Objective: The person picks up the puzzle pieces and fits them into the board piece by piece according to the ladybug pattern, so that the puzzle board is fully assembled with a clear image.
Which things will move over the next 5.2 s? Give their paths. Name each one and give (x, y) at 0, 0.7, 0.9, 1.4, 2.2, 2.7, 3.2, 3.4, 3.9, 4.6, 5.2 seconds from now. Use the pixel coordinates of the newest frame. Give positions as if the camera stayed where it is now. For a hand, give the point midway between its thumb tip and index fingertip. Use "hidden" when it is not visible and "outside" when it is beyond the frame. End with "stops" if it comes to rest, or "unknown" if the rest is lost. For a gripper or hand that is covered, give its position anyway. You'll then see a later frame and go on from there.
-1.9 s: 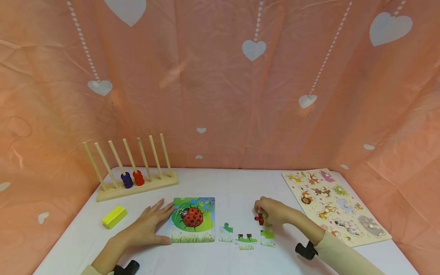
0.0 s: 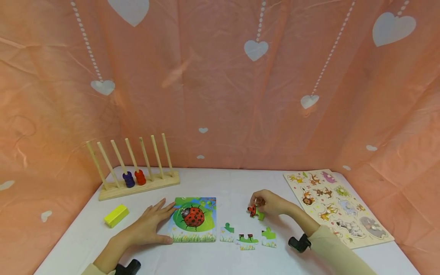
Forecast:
red and green ladybug puzzle piece: (256, 212) (209, 215) (206, 213) (205, 214) (204, 217) (204, 218) (205, 218) (206, 218) (207, 218) (207, 218) hidden
dark green grass corner puzzle piece: (228, 233) (228, 233) (228, 233) (228, 233) hidden hidden hidden hidden hidden (225, 231) (202, 214)
right hand: (252, 209) (205, 210) (201, 213) (198, 217) (197, 221) (197, 229) unknown

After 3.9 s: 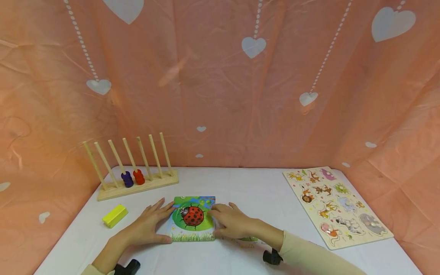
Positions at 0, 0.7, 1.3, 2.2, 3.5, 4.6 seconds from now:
dark green grass corner puzzle piece: hidden (224, 230) (201, 213) (183, 220) (179, 227) (178, 233)
right hand: (206, 225) (219, 233) (195, 213) (181, 216) (176, 224) (179, 237)

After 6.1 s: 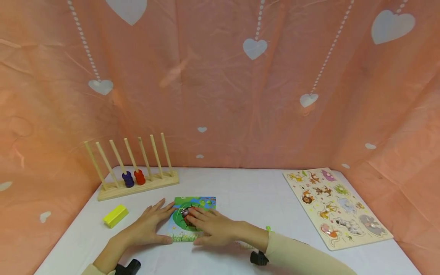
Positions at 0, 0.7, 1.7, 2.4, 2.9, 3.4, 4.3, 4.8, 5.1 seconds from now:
grass edge puzzle piece with ladybug legs: hidden (245, 241) (246, 240) (246, 238) (241, 242) (216, 233) (192, 230) stops
right hand: (188, 230) (243, 235) (242, 240) (240, 238) (236, 237) (211, 227) (189, 223) (185, 228) (185, 230)

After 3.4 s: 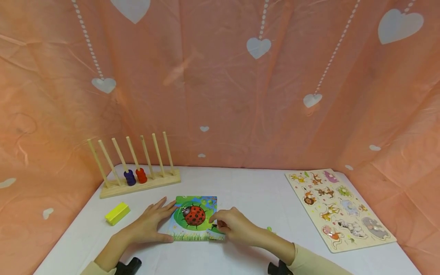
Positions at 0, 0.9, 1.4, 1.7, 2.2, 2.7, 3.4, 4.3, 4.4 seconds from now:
grass edge puzzle piece with ladybug legs: (217, 233) (193, 229) (193, 232) (193, 233) (191, 234) (191, 234) hidden hidden hidden
right hand: (212, 226) (189, 222) (186, 227) (186, 229) (187, 231) (186, 233) (184, 251) (183, 254) (183, 254)

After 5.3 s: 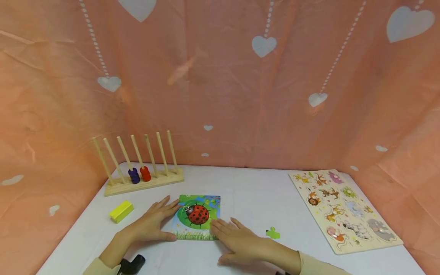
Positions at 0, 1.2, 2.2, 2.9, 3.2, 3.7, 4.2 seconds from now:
light green grass corner puzzle piece: (273, 234) (273, 234) (273, 234) (273, 237) (274, 238) (244, 226) (212, 223)
left hand: (177, 223) (176, 222) (178, 229) stops
right hand: (211, 244) (270, 231) (269, 236) (270, 239) (270, 238) (241, 223) (211, 220)

